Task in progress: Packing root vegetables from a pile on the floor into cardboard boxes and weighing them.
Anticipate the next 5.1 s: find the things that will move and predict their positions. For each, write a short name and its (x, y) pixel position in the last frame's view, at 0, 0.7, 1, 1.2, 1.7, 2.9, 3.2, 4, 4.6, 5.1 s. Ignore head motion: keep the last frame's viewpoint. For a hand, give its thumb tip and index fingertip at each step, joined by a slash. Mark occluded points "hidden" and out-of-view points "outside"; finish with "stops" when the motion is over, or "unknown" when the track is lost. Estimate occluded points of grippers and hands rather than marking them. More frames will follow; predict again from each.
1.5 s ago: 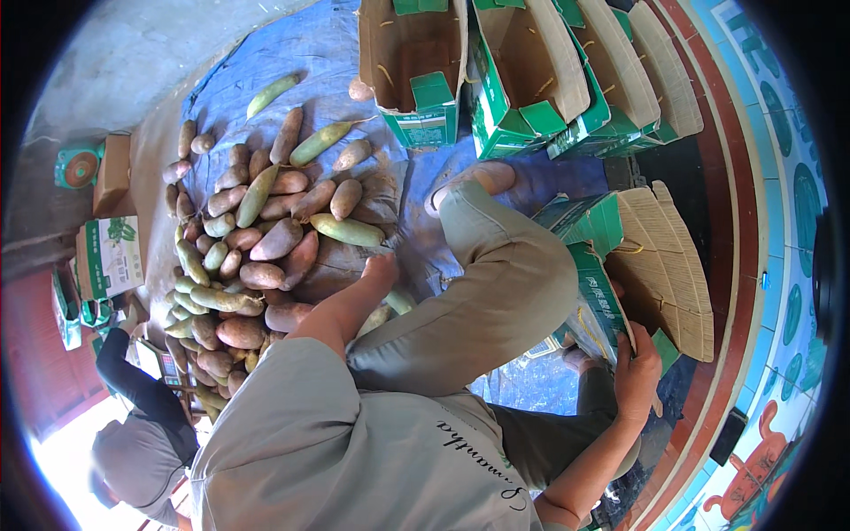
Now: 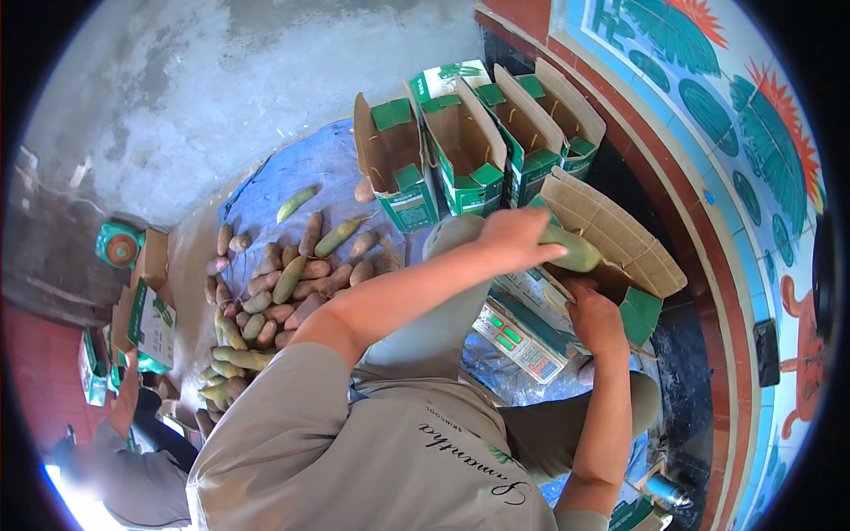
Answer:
oval brown sweet potato: (361, 273) (361, 273) (361, 273) (361, 273) (364, 276) (401, 204) (526, 218) (556, 267) hidden hidden
left hand: (561, 250)/(540, 226) (380, 211)/(377, 209) (369, 291)/(363, 289) (370, 314)/(358, 306) (372, 294)/(355, 274) (397, 212)/(390, 209) (521, 214)/(512, 190) (407, 203)/(405, 192) (384, 323)/(384, 314) (390, 318)/(397, 307)
right hand: (573, 306)/(578, 299) (580, 305)/(581, 297) (587, 301)/(587, 292) (591, 299)/(591, 290) (596, 297)/(596, 287) (579, 311)/(577, 298) (573, 308)/(577, 301) (576, 299)/(577, 296) (584, 301)/(581, 287) (588, 300)/(584, 283)

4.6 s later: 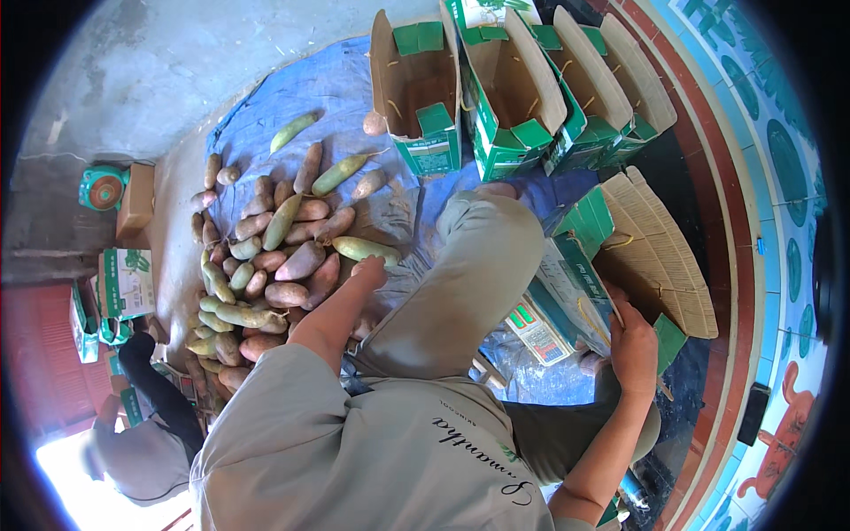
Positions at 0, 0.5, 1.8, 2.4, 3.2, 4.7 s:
plump green radish: (367, 250) (361, 246) (363, 259) (361, 225) (631, 276) (611, 270)
left hand: (384, 276)/(384, 264) (391, 270)/(399, 257) (370, 258)/(355, 240) (347, 235)/(330, 217) (609, 269)/(623, 228) (364, 325)/(368, 305)
right hand: (617, 321)/(618, 304) (622, 322)/(622, 302) (616, 321)/(620, 303) (583, 337)/(594, 326) (576, 336)/(592, 318) (597, 326)/(606, 308)

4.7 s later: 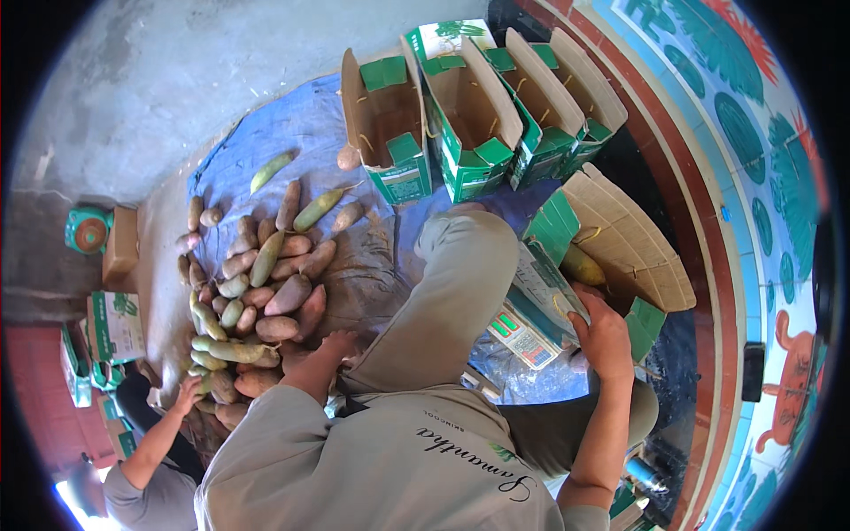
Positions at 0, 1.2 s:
left hand: (354, 353)/(357, 334) (366, 362)/(367, 356)

